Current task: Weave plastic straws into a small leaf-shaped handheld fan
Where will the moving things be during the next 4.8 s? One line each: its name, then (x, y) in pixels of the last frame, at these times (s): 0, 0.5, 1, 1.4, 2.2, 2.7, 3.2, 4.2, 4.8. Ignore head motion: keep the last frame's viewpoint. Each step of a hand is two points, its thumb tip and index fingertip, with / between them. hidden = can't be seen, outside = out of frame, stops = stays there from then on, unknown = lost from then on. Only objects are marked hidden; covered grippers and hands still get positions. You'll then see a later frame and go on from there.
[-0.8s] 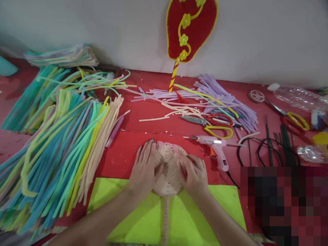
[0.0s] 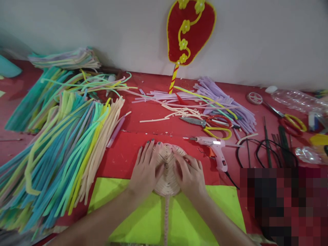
beige woven leaf-shaped fan: (168, 171) (168, 171) (167, 172) (168, 171) (167, 172) (167, 176) (169, 183) (172, 197) (171, 198)
right hand: (177, 164)/(174, 155) (178, 165)/(175, 155) (177, 163)/(174, 153) (176, 165)/(174, 154) (190, 161)/(184, 152) (190, 163)/(183, 155) (202, 168)/(197, 156) (191, 183)/(187, 169) (187, 180)/(184, 170)

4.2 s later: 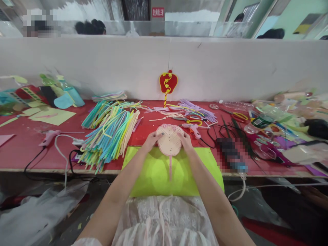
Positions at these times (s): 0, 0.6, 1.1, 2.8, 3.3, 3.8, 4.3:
beige woven leaf-shaped fan: (170, 141) (170, 145) (167, 143) (162, 138) (162, 134) (163, 137) (166, 141)
pink pipe cleaner: hidden hidden hidden hidden hidden (182, 103) (163, 128)
left hand: (164, 135)/(164, 134) (166, 138)/(166, 137) (162, 135)/(162, 134) (169, 141)/(170, 135) (169, 141)/(171, 138) (166, 138)/(168, 135) (160, 130)/(163, 132)
right hand: (177, 132)/(176, 132) (176, 133)/(175, 134) (176, 133)/(176, 135) (181, 112)/(180, 113) (185, 110)/(183, 111) (183, 104)/(182, 102) (171, 125)/(172, 125)

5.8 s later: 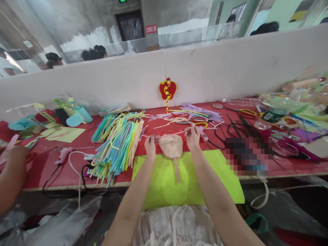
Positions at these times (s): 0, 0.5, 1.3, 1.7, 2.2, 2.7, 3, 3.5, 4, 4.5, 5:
pink pipe cleaner: (171, 135) (172, 133) (180, 136) (181, 154) (178, 149) (181, 144) (179, 147) (177, 146) (179, 148) (174, 156) (150, 144)
left hand: (154, 136)/(154, 136) (161, 136)/(163, 136) (166, 142)/(165, 136) (166, 140)/(167, 138) (160, 137)/(159, 137) (160, 137)/(158, 137) (160, 137)/(158, 137) (162, 138)/(159, 137) (161, 137)/(159, 137) (163, 138)/(161, 138) (168, 143)/(166, 142)
right hand: (192, 126)/(190, 124) (187, 127)/(185, 126) (194, 126)/(193, 126) (171, 143)/(171, 146) (169, 141)/(168, 137) (168, 142)/(167, 140) (168, 142)/(166, 140) (168, 141)/(166, 140) (168, 142)/(166, 141) (167, 142)/(166, 142) (165, 144)/(165, 144)

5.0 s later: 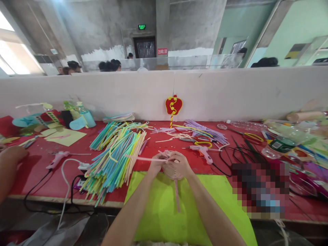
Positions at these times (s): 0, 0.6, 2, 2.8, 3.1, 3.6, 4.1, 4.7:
pink pipe cleaner: (151, 160) (172, 141) (174, 143) (177, 144) (182, 144) (186, 146) (187, 150) (192, 163)
right hand: (167, 162)/(167, 162) (169, 160)/(172, 160) (173, 158)/(174, 158) (171, 159)/(173, 158) (172, 156)/(175, 156) stops

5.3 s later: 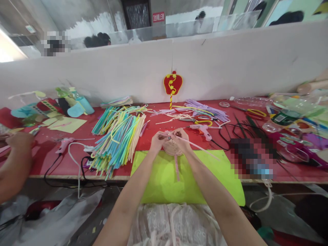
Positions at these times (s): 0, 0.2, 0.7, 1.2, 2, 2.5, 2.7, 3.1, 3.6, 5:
pink pipe cleaner: (192, 143) (192, 143) (191, 138) (189, 129) (191, 127) (191, 128) (191, 128) (191, 128) (187, 128) (188, 159)
left hand: (171, 138)/(167, 136) (169, 136)/(167, 136) (167, 136)/(165, 136) (168, 136)/(167, 136) (161, 133)/(161, 129) (166, 137)/(167, 136) (167, 137)/(168, 134) (169, 138)/(170, 136) (168, 139)/(169, 137) (168, 135)/(168, 136)
right hand: (171, 134)/(175, 135) (170, 134)/(175, 136) (170, 134)/(174, 135) (169, 134)/(173, 136) (172, 133)/(175, 135) (172, 133)/(175, 134) (171, 134)/(174, 135) (171, 134)/(174, 134) (170, 135)/(173, 137) (168, 139)/(168, 141)

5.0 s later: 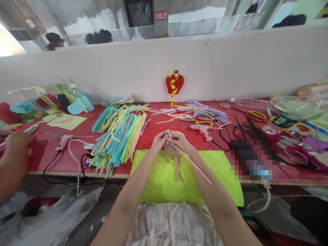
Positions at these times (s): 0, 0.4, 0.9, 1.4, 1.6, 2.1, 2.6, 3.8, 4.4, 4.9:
pink pipe cleaner: (188, 159) (179, 152) (177, 135) (174, 136) (166, 144) (161, 135) (160, 129) (160, 120) (177, 123) (170, 117)
left hand: (168, 135)/(169, 135) (177, 141)/(176, 140) (172, 139)/(172, 137) (172, 140)/(172, 138) (169, 138)/(172, 136) (169, 135)/(170, 133) (168, 134)/(168, 136) (167, 136)/(168, 130) (170, 138)/(173, 130) (167, 136)/(168, 131)
right hand: (169, 139)/(168, 141) (178, 130)/(176, 132) (180, 129)/(179, 130) (178, 130)/(177, 132) (181, 128)/(180, 130) (174, 132)/(172, 133) (172, 134)/(172, 136) stops

